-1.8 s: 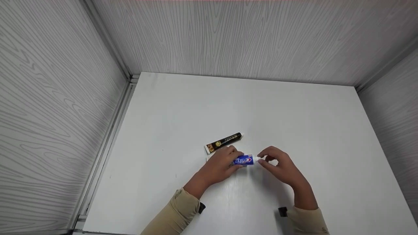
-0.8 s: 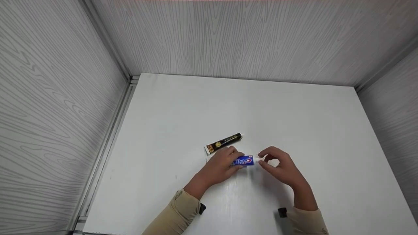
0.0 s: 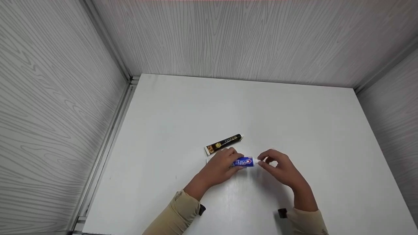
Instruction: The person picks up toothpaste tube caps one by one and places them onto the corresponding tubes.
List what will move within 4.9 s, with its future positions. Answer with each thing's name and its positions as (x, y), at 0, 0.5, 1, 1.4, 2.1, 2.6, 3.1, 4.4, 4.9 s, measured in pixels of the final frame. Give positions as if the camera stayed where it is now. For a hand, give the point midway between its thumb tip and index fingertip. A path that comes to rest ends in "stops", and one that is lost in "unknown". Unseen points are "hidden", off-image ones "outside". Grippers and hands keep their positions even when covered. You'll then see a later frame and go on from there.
blue and green toothpaste tube: (240, 162) (239, 162) (241, 162) (240, 161) (226, 153) stops
small white cap: (257, 161) (258, 161) (259, 160) (258, 159) (242, 152) stops
left hand: (241, 159) (241, 159) (242, 158) (241, 158) (226, 150) (226, 147) (224, 144) (226, 137) (226, 137)
right hand: (255, 158) (254, 158) (255, 158) (257, 156) (261, 154) (266, 150) (270, 149) stops

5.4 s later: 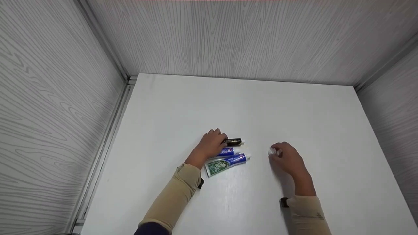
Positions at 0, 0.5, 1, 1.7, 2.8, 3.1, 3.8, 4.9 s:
black and gold toothpaste tube: (229, 142) (226, 139) (226, 139) (229, 138) (234, 149) (236, 151) (237, 152) (239, 153)
wide white cap: (272, 151) (273, 153) (274, 152) (272, 152) (267, 151) (266, 152) (259, 153) (257, 155)
left hand: (224, 139) (222, 136) (222, 135) (225, 135) (235, 148) (236, 150) stops
right hand: (268, 148) (270, 150) (271, 150) (267, 149) (263, 148) (261, 150) (255, 152) (251, 152)

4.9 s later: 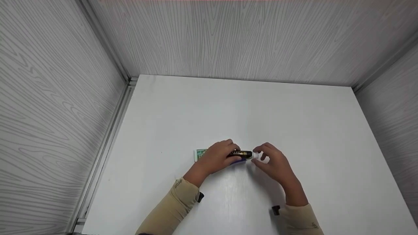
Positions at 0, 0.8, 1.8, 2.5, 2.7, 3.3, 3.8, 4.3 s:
right hand: (250, 153) (249, 154) (255, 154) (260, 148) (259, 152) stops

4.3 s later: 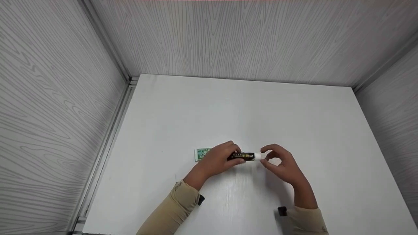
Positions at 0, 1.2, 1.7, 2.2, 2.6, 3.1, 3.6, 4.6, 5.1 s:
right hand: (258, 153) (257, 154) (255, 158) (257, 153) (255, 158) (254, 157) (253, 157) stops

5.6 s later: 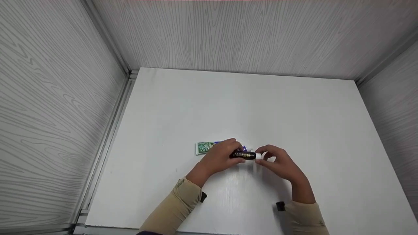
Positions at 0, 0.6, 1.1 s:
black and gold toothpaste tube: (240, 155) (239, 150) (232, 140)
wide white cap: (259, 157) (257, 150) (248, 141)
left hand: (241, 153) (240, 148) (232, 137)
right hand: (252, 154) (252, 148) (254, 144)

